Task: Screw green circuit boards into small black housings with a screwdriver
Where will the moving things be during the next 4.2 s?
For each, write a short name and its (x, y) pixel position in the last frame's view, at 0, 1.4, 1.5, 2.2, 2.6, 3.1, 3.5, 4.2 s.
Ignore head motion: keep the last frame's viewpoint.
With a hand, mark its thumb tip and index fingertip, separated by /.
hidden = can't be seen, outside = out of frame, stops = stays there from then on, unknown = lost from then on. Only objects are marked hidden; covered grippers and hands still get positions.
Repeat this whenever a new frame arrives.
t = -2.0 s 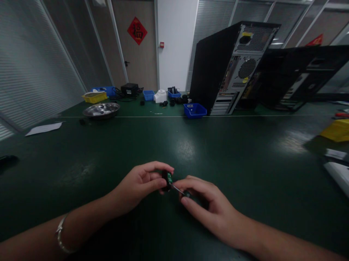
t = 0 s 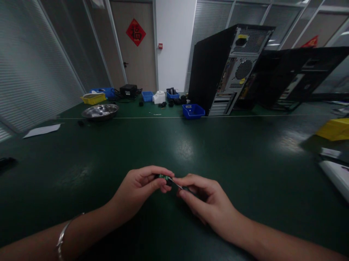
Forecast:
green-handled screwdriver: (184, 189) (184, 209) (184, 210) (195, 201) (195, 205) (198, 199) (200, 189) (199, 179)
small black housing: (163, 179) (161, 211) (163, 205) (170, 198) (171, 200) (156, 166) (39, 157) (45, 172)
small green circuit board: (164, 178) (174, 217) (175, 216) (176, 198) (175, 201) hidden hidden hidden
left hand: (166, 181)/(172, 175) (167, 238)/(168, 211) (167, 223)/(170, 203) (179, 224)/(174, 194) (180, 222)/(174, 194) (158, 164)/(161, 156) (41, 158)/(46, 149) (46, 167)/(54, 158)
right hand: (179, 192)/(171, 184) (172, 233)/(178, 216) (176, 225)/(176, 214) (178, 210)/(173, 197) (177, 210)/(171, 196) (182, 204)/(174, 180) (183, 187)/(179, 187) (182, 180)/(180, 172)

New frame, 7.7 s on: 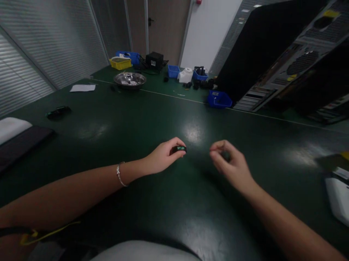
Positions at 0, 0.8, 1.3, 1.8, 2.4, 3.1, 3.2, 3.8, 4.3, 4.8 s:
small black housing: (180, 149) (179, 154) (179, 156) (180, 156) (180, 157) (182, 156) (182, 156) (183, 157) (186, 150) (184, 151)
small green circuit board: (181, 148) (180, 154) (180, 156) (180, 156) (180, 156) (182, 155) (182, 155) (183, 157) (185, 152) (183, 152)
left hand: (184, 154)/(187, 150) (183, 158)/(187, 155) (182, 161)/(187, 159) (183, 161)/(188, 158) (183, 162)/(189, 158) (187, 159)/(191, 158) (187, 159)/(191, 158) (187, 163)/(192, 158) (186, 153)/(186, 148) (182, 149)/(189, 151)

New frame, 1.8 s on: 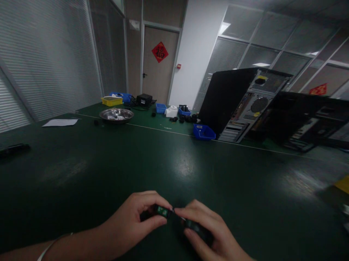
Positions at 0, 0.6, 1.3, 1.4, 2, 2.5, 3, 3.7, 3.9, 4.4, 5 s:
green-handled screwdriver: (190, 225) (194, 231) (189, 229) (189, 229) (191, 232) (191, 228) (197, 219) (195, 230) (194, 230) (196, 231) (203, 220)
small black housing: (162, 212) (162, 212) (163, 212) (164, 212) (165, 215) (169, 202) (168, 203) (166, 211) (165, 214) (164, 211) (167, 223)
small green circuit board: (162, 211) (163, 211) (164, 210) (164, 210) (165, 214) (167, 204) (166, 203) (166, 210) (166, 213) (165, 209) hidden
left hand: (166, 220)/(173, 213) (166, 221)/(174, 213) (171, 217)/(177, 214) (171, 218)/(177, 214) (170, 225)/(177, 215) (169, 207)/(169, 198) (164, 199)/(174, 201) (169, 217)/(176, 213) (167, 219)/(176, 213) (169, 214)/(173, 211) (168, 220)/(172, 225)
right hand: (188, 233)/(175, 212) (185, 230)/(169, 214) (186, 233)/(176, 213) (186, 234)/(176, 214) (187, 242)/(176, 219) (190, 232)/(179, 211) (192, 223)/(178, 206) (189, 234)/(173, 217) (189, 237)/(174, 216) (190, 238)/(176, 213) (197, 227)/(185, 204)

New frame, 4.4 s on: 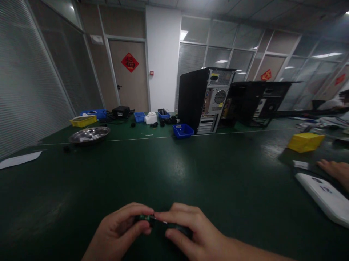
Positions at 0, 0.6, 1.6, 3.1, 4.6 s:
green-handled screwdriver: (172, 227) (178, 215) (168, 234) (172, 236) (173, 234)
small black housing: (145, 220) (149, 230) (148, 241) (155, 230) (156, 221)
small green circuit board: (145, 217) hidden (159, 243) (158, 228) hidden
left hand: (149, 221)/(154, 216) (149, 227)/(155, 230) (146, 247)/(155, 237) (155, 246)/(163, 218) (156, 222)/(157, 208)
right hand: (168, 235)/(153, 217) (174, 222)/(161, 205) (165, 255)/(156, 235) (163, 246)/(158, 234) (163, 255)/(156, 221)

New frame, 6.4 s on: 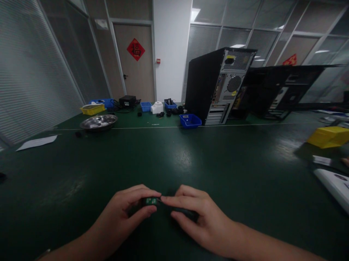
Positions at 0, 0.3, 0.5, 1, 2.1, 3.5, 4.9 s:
green-handled screwdriver: (180, 210) (180, 211) (179, 211) (180, 214) (177, 217) (180, 209) (182, 207)
small black housing: (151, 202) (151, 203) (151, 201) (152, 203) (149, 190) (155, 201) (156, 227)
small green circuit board: (152, 201) (151, 202) (151, 199) (152, 201) (150, 188) hidden (165, 225)
left hand: (157, 206)/(163, 199) (156, 206)/(163, 203) (156, 204)/(162, 205) (157, 206)/(163, 207) (151, 191)/(155, 179) (152, 201)/(159, 200) (162, 251)/(155, 226)
right hand: (174, 216)/(159, 200) (174, 218)/(158, 201) (173, 217)/(157, 199) (173, 220)/(158, 202) (173, 233)/(156, 203) (174, 215)/(159, 197) (174, 223)/(165, 204)

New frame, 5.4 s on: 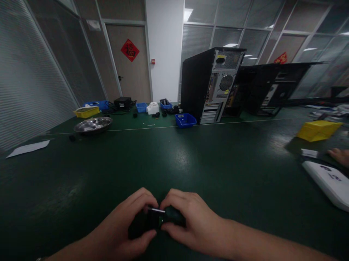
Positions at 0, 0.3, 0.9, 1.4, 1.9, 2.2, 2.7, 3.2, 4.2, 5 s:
green-handled screwdriver: (170, 214) (173, 204) (172, 209) (170, 214) (168, 213) (162, 219) (158, 227) (169, 217) (164, 227) (173, 218)
small black housing: (153, 220) (155, 215) (156, 222) (156, 217) (155, 215) (156, 213) (153, 207) (151, 201) (153, 212) (112, 160)
small green circuit board: (161, 221) (163, 206) (163, 215) (161, 217) (160, 216) hidden hidden hidden hidden hidden
left hand: (147, 232)/(159, 216) (149, 227)/(158, 205) (153, 237)/(164, 210) (157, 234)/(160, 212) (159, 232)/(160, 209) (160, 223)/(159, 212) (158, 218)/(157, 205) (153, 208)/(151, 191) (162, 224)/(157, 200) (112, 160)/(116, 153)
right hand: (166, 229)/(161, 217) (169, 214)/(161, 204) (161, 229)/(160, 212) (159, 237)/(156, 214) (160, 227)/(150, 201) (160, 230)/(150, 203) (157, 233)/(146, 207) (162, 229)/(152, 206) (164, 230)/(156, 226) (164, 228)/(158, 222)

